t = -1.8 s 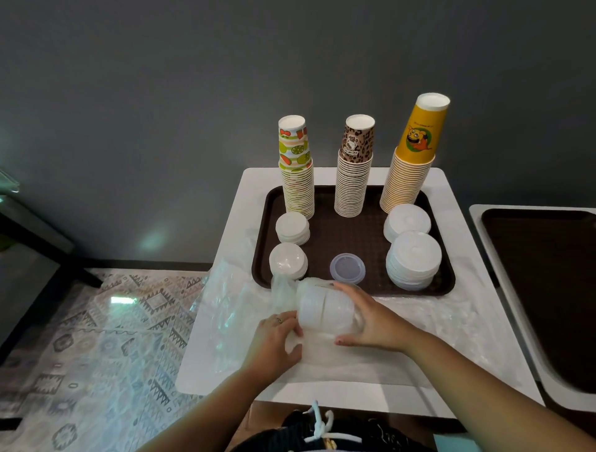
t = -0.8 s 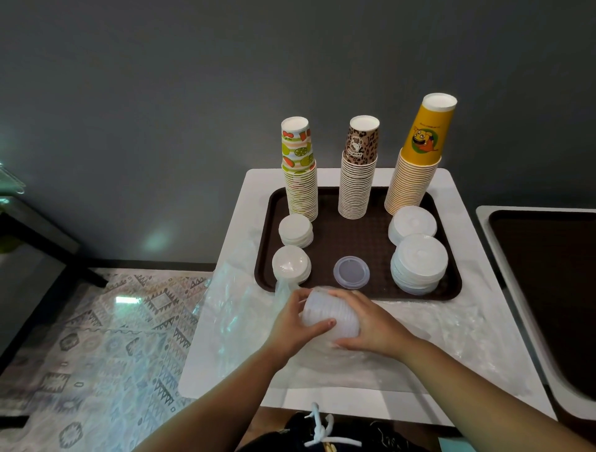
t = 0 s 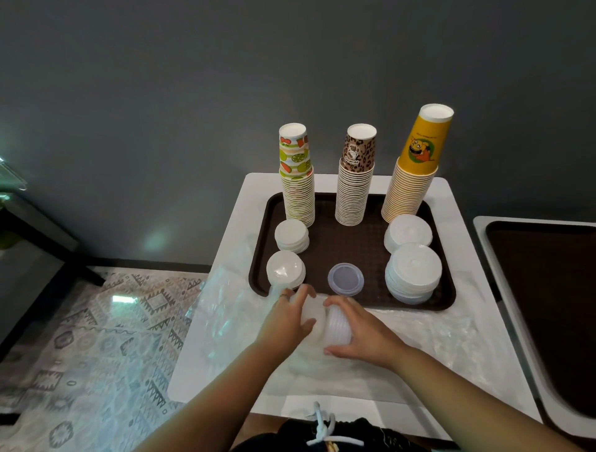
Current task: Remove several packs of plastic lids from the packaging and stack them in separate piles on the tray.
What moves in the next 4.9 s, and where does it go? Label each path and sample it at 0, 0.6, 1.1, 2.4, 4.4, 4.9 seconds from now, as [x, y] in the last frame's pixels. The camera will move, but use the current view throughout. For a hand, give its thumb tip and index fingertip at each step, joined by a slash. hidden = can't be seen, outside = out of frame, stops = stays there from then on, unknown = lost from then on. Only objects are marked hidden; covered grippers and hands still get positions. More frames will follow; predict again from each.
stack of translucent lids: [314, 319] [311, 265] [334, 252] [361, 246] [348, 274] [346, 271]
thin stack of translucent lids: hidden hidden hidden [346, 219] [342, 236] [342, 236]
left hand: [315, 317]/[312, 292] [315, 260]/[304, 245] [332, 241]/[335, 214] [358, 235]/[353, 209] [332, 260]/[328, 252] [345, 264]/[327, 240]
right hand: [323, 351]/[321, 304] [336, 279]/[337, 264] [353, 233]/[321, 234] [368, 218]/[346, 227] [348, 269]/[360, 265] [349, 276]/[359, 259]

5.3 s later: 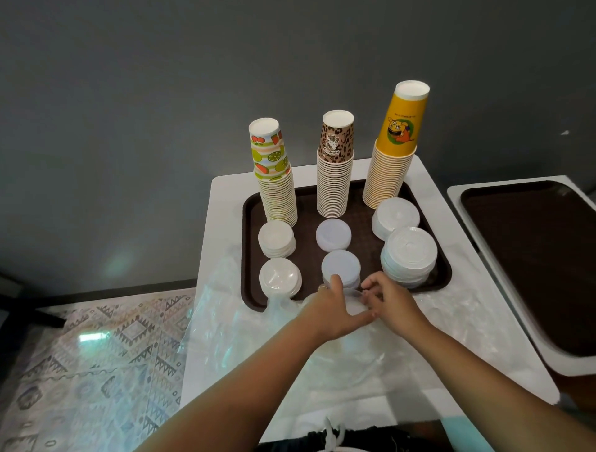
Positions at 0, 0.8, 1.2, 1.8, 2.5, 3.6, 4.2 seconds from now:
stack of translucent lids: hidden hidden [340, 252] [337, 223] [337, 222] [334, 231] [334, 231]
left hand: [373, 310]/[342, 285] [334, 292]/[316, 266] [329, 244]/[322, 239] [325, 214]/[321, 209] [324, 208]/[316, 206] [329, 259]/[318, 247] [342, 277]/[336, 287]
right hand: [365, 291]/[363, 289] [355, 321]/[347, 301] [358, 246]/[350, 234] [347, 215]/[351, 206] [349, 212]/[349, 201] [349, 259]/[356, 240] [349, 301]/[356, 300]

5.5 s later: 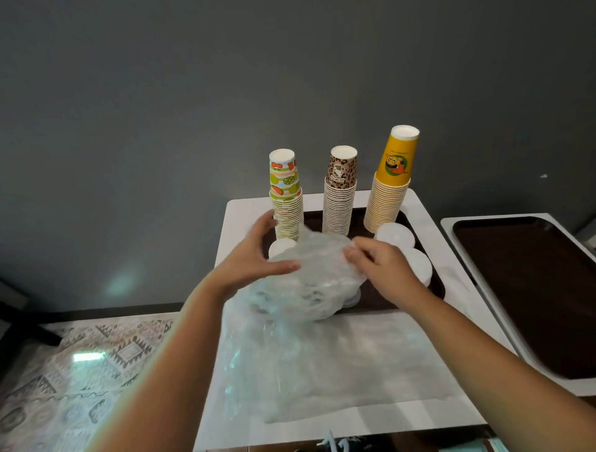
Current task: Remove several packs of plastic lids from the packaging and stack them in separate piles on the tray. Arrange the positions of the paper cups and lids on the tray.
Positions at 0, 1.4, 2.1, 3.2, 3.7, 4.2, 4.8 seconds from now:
yellow cartoon paper cup stack: [391, 180] [391, 180] [391, 180] [391, 180] [390, 182] [390, 181] [379, 183]
clear plastic bag: [307, 277] [344, 355] [353, 362] [370, 357] stops
left hand: [302, 266]/[281, 214] [330, 365]/[328, 344] [321, 362]/[319, 330] [351, 206]/[315, 184] [355, 220]/[335, 223] [373, 180]/[369, 196] [360, 187]/[368, 206]
right hand: [345, 248]/[348, 264] [346, 353]/[343, 324] [395, 350]/[393, 318] [381, 209]/[408, 184] [375, 217]/[386, 197] stops

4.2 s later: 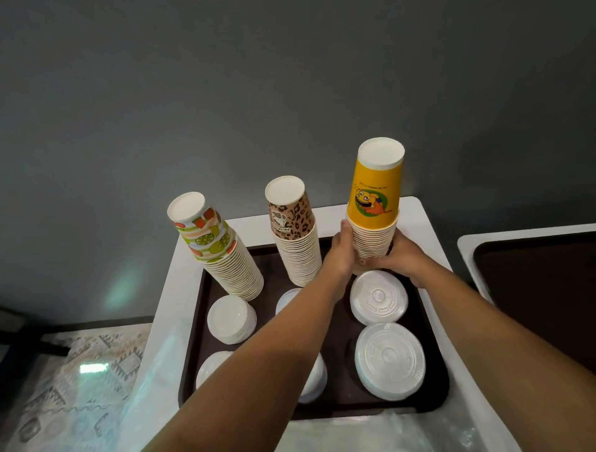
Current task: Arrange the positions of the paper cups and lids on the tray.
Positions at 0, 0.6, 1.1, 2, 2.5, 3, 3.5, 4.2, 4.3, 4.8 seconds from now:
yellow cartoon paper cup stack: [373, 210] [362, 210] [401, 184] [260, 256] [183, 267] [175, 261] [169, 254] [141, 242] [141, 239] [181, 225]
leopard print paper cup stack: [294, 231] [294, 231] [294, 231] [298, 232] [301, 232] [349, 220] [358, 216] stops
fruit print paper cup stack: [217, 247] [217, 247] [217, 247] [217, 247] [217, 247] [217, 247] [217, 247] [217, 245] [225, 243] [294, 226]
left hand: [345, 215]/[347, 228] [332, 219]/[350, 237] [348, 191]/[361, 200] [287, 330]/[251, 278] [238, 325]/[193, 289] [230, 313]/[188, 284] [226, 306]/[182, 280] [200, 299]/[173, 268] [201, 296]/[177, 265] [225, 274]/[207, 246]
right hand: [352, 264]/[369, 226] [354, 260]/[370, 222] [369, 247]/[385, 205] [277, 330]/[270, 285] [274, 259]/[315, 209] [324, 238]/[360, 199] [312, 240]/[363, 225] [199, 266]/[229, 219] [212, 264]/[237, 218] [278, 246]/[308, 208]

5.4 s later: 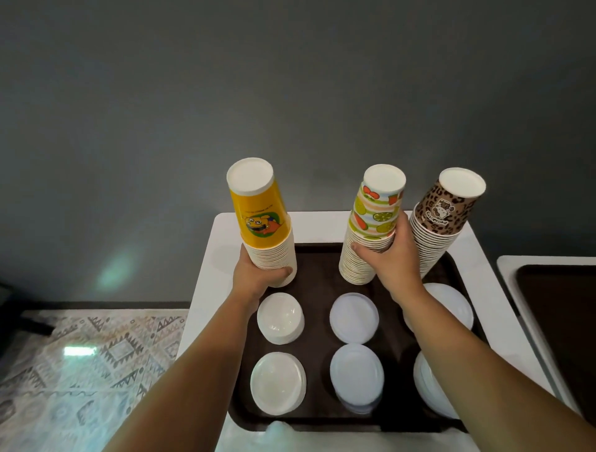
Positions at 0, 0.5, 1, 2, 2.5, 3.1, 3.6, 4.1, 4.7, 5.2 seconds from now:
tall stack of large white lids: [432, 386] [432, 386] [432, 386] [457, 379] [448, 369] [453, 365] [354, 347] [276, 347] [287, 349] [308, 343]
stack of translucent lids: [357, 377] [357, 377] [357, 377] [357, 377] [357, 377] [357, 377] [357, 377] [355, 375] [393, 372] [443, 379]
left hand: [299, 274]/[270, 242] [298, 267]/[263, 241] [282, 267]/[246, 252] [450, 356]/[406, 328] [453, 353]/[411, 350] [476, 362]/[414, 335] [355, 348]/[343, 336] [273, 347]/[266, 340] [285, 346]/[281, 344] [307, 338]/[298, 338]
right hand: [349, 243]/[382, 208] [350, 244]/[381, 209] [356, 265]/[397, 229] [456, 368]/[487, 348] [444, 357]/[455, 348] [452, 352]/[457, 336] [363, 331]/[366, 312] [330, 389]/[377, 338] [370, 394]/[408, 346] [406, 386]/[469, 350]

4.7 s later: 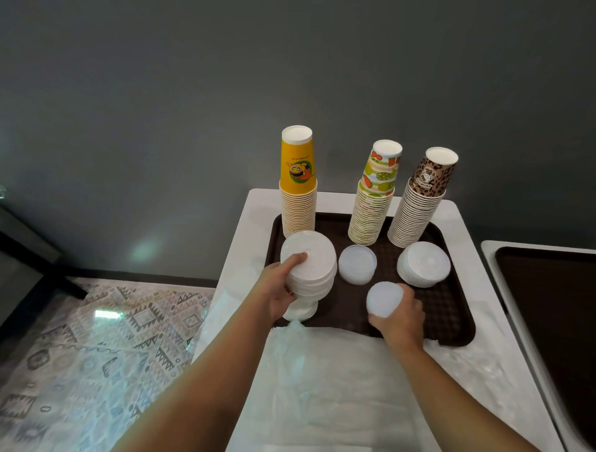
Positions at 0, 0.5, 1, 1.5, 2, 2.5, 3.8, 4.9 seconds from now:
tall stack of large white lids: [309, 264] [324, 262] [282, 255] [260, 271] [278, 276] [293, 283] [288, 291] [289, 291]
stack of small white lids: [301, 309] [301, 309] [301, 309] [292, 296] [349, 301] [361, 306] [365, 293] [365, 293]
stack of translucent lids: [386, 302] [424, 306] [426, 310] stops
left hand: [309, 258]/[305, 262] [324, 255]/[317, 260] [281, 249]/[273, 254] [256, 263]/[251, 269] [276, 267]/[269, 273] [293, 274]/[286, 278] [288, 266]/[262, 252] [421, 247]/[391, 248]
right hand: [367, 317]/[399, 286] [396, 312]/[446, 288] [303, 306]/[331, 269] [278, 312]/[303, 277] [336, 314]/[360, 281] [342, 305]/[374, 273] [312, 270]/[322, 262] [434, 258]/[442, 256]

